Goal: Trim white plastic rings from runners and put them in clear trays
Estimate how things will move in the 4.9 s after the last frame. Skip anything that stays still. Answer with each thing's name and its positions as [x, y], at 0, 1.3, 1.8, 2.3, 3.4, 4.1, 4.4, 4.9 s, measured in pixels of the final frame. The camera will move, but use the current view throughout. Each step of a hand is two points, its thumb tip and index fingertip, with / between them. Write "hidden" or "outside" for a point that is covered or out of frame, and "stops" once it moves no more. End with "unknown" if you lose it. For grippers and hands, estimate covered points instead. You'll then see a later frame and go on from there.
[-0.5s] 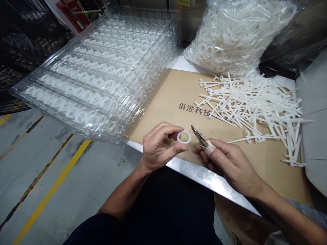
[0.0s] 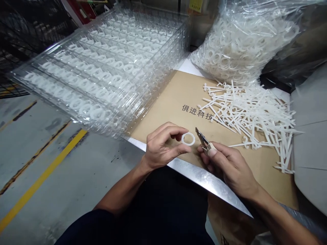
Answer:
cutting pliers with cream handles: [205, 143] hidden hidden hidden [226, 131] [318, 135] [259, 134] [263, 130]
white plastic ring: [188, 139] outside hidden hidden hidden hidden hidden hidden
left hand: [195, 151]/[189, 133] outside [141, 20]/[142, 20] [127, 0]/[129, 0] [207, 169]/[215, 166] [230, 112]/[226, 113] [260, 84]/[252, 81] [237, 119]/[255, 94]

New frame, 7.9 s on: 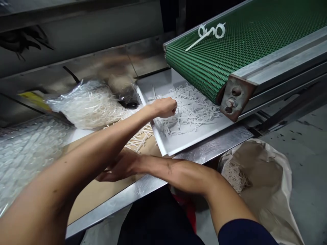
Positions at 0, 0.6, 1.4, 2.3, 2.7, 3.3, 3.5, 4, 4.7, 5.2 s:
cutting pliers with cream handles: hidden [92, 164] [99, 161] [97, 178] [97, 179] [96, 181] [96, 181] [97, 181] [99, 181] [103, 179]
white plastic runner: [178, 117] [136, 84] [100, 174] [90, 164] [90, 166] [90, 167] [90, 168] [91, 168] [92, 168] [93, 178]
white plastic ring: hidden [127, 96] [91, 186] [76, 184] [75, 186] [75, 187] [75, 187] [74, 188] [76, 188] [79, 187]
white plastic ring: hidden [146, 94] [103, 169] [89, 160] [88, 162] [87, 164] [88, 164] [88, 164] [89, 165] hidden
left hand: [172, 113]/[173, 113] [130, 100]/[126, 97] [93, 188]/[91, 180] [78, 185]/[75, 183] [78, 186]/[74, 185] [77, 187]/[73, 186] [77, 188]/[74, 186] [79, 187]/[73, 185] [79, 187]/[75, 185] [81, 186]/[78, 184]

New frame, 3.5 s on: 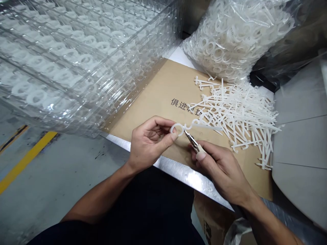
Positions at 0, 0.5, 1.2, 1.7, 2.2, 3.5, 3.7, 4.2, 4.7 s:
cutting pliers with cream handles: [194, 144] [194, 144] [194, 144] [194, 144] [207, 146] [251, 136] [246, 134] [242, 133] [214, 166]
white plastic runner: [199, 122] [200, 123] [200, 126] [190, 133] hidden [196, 136] stops
white plastic ring: [205, 118] [205, 119] [205, 121] hidden hidden [210, 140] [210, 140] [210, 140] hidden
left hand: [181, 134]/[175, 126] [180, 134]/[177, 126] [181, 135]/[177, 127] [183, 135]/[178, 127] [184, 134]/[180, 128] [181, 138]/[176, 126] [180, 138]/[175, 126] [184, 143]/[178, 129] [182, 140]/[178, 129]
right hand: [195, 150]/[193, 160] [196, 150]/[194, 161] [195, 149]/[196, 163] [195, 148]/[193, 162] [201, 155]/[198, 138] [230, 138]/[227, 121] [228, 137]/[224, 121] [225, 137]/[221, 122] [205, 159]/[197, 138]

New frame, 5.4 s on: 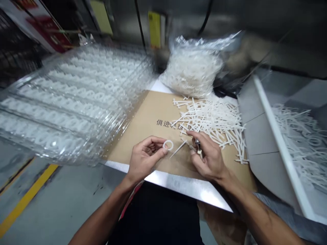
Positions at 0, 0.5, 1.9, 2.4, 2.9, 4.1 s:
cutting pliers with cream handles: [199, 148] [193, 145] [171, 158] [163, 172] [169, 174] [183, 142]
white plastic runner: [180, 147] [180, 147] hidden hidden hidden [176, 128]
left hand: [170, 147]/[166, 142] [196, 28]/[190, 25] [263, 120]/[259, 113] [252, 128]/[242, 124] [208, 115]/[201, 121] [169, 139]/[167, 132]
right hand: [193, 150]/[186, 133] [192, 152]/[185, 135] [168, 171]/[164, 148] [163, 191]/[166, 163] [174, 178]/[168, 165] [186, 151]/[179, 143]

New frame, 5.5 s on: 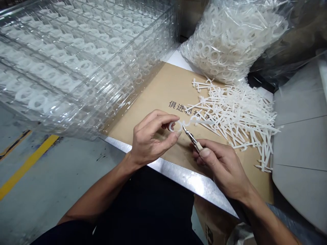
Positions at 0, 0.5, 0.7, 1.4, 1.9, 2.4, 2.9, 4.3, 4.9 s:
cutting pliers with cream handles: [195, 142] [195, 142] [195, 142] [196, 141] [203, 136] [201, 137] [200, 138] [210, 134] [215, 137]
white plastic runner: [197, 120] [198, 123] [198, 125] [187, 131] hidden hidden hidden hidden hidden
white plastic ring: [175, 127] [176, 129] [177, 129] [179, 126] [179, 126] [181, 127] [181, 127] [188, 139] [192, 148]
left hand: [180, 131]/[181, 120] [180, 133]/[184, 122] [180, 133]/[184, 122] [181, 134]/[179, 125] [182, 133]/[180, 125] [184, 134]/[181, 126] [184, 134]/[182, 126] [189, 145]/[191, 137] [191, 154]/[196, 149]
right hand: [198, 147]/[193, 156] [199, 147]/[195, 159] [198, 146]/[195, 160] [200, 144]/[192, 158] [210, 131]/[195, 146] [209, 133]/[194, 148] [207, 135]/[200, 157] [196, 146]/[195, 141] [196, 143]/[196, 146]

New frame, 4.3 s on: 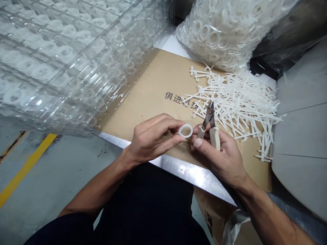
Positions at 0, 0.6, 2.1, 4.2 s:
cutting pliers with cream handles: [209, 125] [214, 128] [214, 123] [212, 119]
white plastic ring: [185, 131] [190, 141] [168, 116] hidden
left hand: [186, 137]/[188, 129] [189, 147]/[194, 141] [175, 124]/[166, 120] outside
right hand: [194, 138]/[193, 134] [194, 135]/[194, 138] [198, 133]/[196, 133] [209, 123]/[194, 125]

